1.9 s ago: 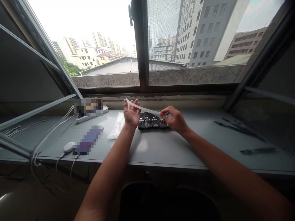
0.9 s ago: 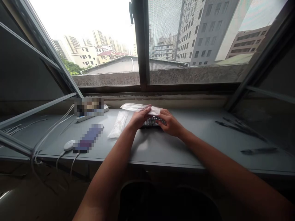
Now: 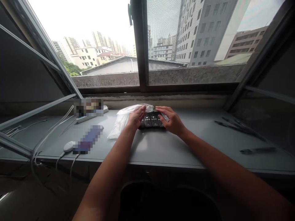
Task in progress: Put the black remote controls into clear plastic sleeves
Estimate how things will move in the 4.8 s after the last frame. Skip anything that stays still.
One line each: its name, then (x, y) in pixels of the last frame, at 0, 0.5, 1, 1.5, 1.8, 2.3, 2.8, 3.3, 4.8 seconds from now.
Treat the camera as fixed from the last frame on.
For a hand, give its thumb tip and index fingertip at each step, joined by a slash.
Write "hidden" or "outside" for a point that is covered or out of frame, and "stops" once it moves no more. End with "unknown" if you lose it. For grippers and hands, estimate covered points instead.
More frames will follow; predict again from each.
clear plastic sleeve: (136, 109) (140, 110) (143, 110) (143, 109) (144, 108) (139, 111) (138, 110) (142, 111) (139, 109)
left hand: (146, 106)/(143, 106) (151, 108)/(150, 107) (145, 106)/(146, 107) (140, 105)/(145, 104) (139, 105)/(145, 103) (125, 107)/(132, 103) (123, 106)/(131, 103) (138, 103)/(140, 104) (143, 104)/(145, 105)
right hand: (160, 115)/(154, 110) (157, 120)/(151, 114) (156, 122)/(151, 118) (155, 124)/(150, 112) (154, 125)/(149, 111) (154, 126)/(149, 113) (154, 127)/(148, 114) (154, 125)/(149, 110) (155, 122)/(149, 114)

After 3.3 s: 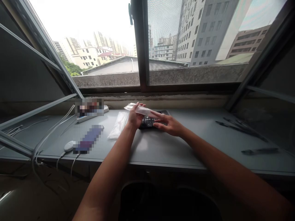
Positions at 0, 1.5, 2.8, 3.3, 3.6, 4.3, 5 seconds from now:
clear plastic sleeve: (142, 110) (140, 109) (136, 110) stops
black remote control: (161, 122) (161, 122) (162, 116) (162, 110) (160, 108) (163, 113) (167, 110)
right hand: (154, 125)/(149, 110) (155, 122)/(149, 114) (160, 119)/(157, 114) (166, 105)/(163, 108) (165, 109)/(166, 106) (165, 110)/(159, 111) (166, 108)/(163, 108)

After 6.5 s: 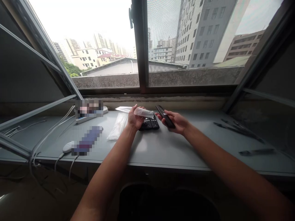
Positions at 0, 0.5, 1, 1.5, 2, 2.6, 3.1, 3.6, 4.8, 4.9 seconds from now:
black remote control: (165, 117) (168, 115) (162, 113) (162, 115) (163, 112) (157, 119) (157, 121) (158, 119) (159, 117) (160, 116)
left hand: (137, 105)/(139, 107) (137, 105)/(139, 107) (134, 105)/(137, 107) (134, 106)/(138, 106) (124, 106)/(128, 107) (132, 102)/(135, 105) (136, 103)/(138, 104) (141, 104)/(141, 104) (144, 106)/(143, 103) (143, 105)/(141, 103)
right hand: (165, 111)/(160, 110) (167, 107)/(164, 109) (159, 115)/(160, 110) (158, 117)/(159, 112) (162, 109)/(160, 107) (157, 117)/(154, 116) (156, 119)/(153, 117) (156, 118)/(154, 116) (158, 115)/(156, 113) (159, 114)/(157, 112)

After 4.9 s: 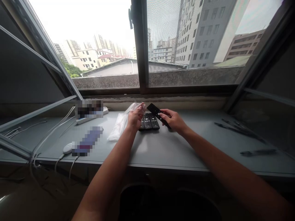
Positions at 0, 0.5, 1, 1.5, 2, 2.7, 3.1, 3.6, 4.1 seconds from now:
clear plastic sleeve: (133, 108) (133, 109) (138, 108) (141, 107) (144, 106) (147, 105) (149, 107) (148, 108) (143, 106)
left hand: (143, 106)/(142, 104) (140, 105)/(139, 104) (145, 105)/(145, 104) (147, 106)/(147, 103) (151, 108)/(150, 106) (153, 109)/(151, 115) (156, 112)/(151, 119) (142, 102)/(146, 108) (148, 106)/(149, 109)

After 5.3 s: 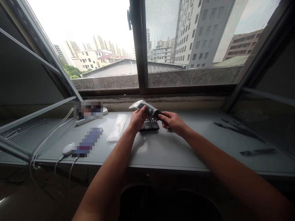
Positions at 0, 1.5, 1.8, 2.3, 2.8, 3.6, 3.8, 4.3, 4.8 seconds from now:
clear plastic sleeve: (143, 107) (132, 109) (133, 108) (136, 105) (138, 105) (141, 111) (141, 111) (137, 111) (148, 113)
black remote control: (152, 112) (143, 111) (140, 110) (137, 106) (138, 105) (139, 111) (139, 111) (136, 111) (148, 114)
left hand: (147, 106)/(146, 107) (133, 106)/(135, 105) (139, 105)/(142, 105) (150, 107)/(152, 108) (154, 110)/(155, 109) (138, 107)/(139, 104) (137, 106)/(139, 105) (128, 108)/(134, 103) (147, 105)/(152, 108)
right hand: (158, 115)/(157, 116) (158, 114)/(158, 112) (156, 116)/(156, 109) (155, 118)/(158, 105) (154, 119)/(151, 110) (152, 125)/(147, 117) (153, 123)/(149, 114) (159, 113)/(157, 115) (152, 122)/(149, 127)

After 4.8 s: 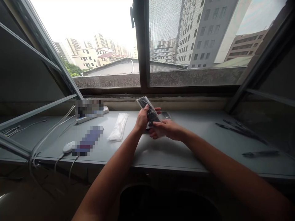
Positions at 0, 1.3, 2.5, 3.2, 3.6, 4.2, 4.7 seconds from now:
clear plastic sleeve: (149, 112) (154, 119) (157, 117) (152, 112) (162, 113) (161, 119) (161, 119)
black remote control: (149, 113) (154, 120) (157, 117) (152, 112) (162, 114) (161, 120) (161, 120)
left hand: (148, 104)/(153, 108) (155, 109)/(153, 115) (158, 114)/(161, 115) (156, 112)/(157, 110) (154, 114)/(154, 112) (156, 122)/(157, 121) (148, 114)/(147, 115)
right hand: (153, 121)/(150, 127) (155, 132)/(154, 136) (161, 123)/(159, 127) (155, 121)/(155, 111) (163, 115)/(164, 107) (164, 121)/(164, 121) (165, 121)/(165, 121)

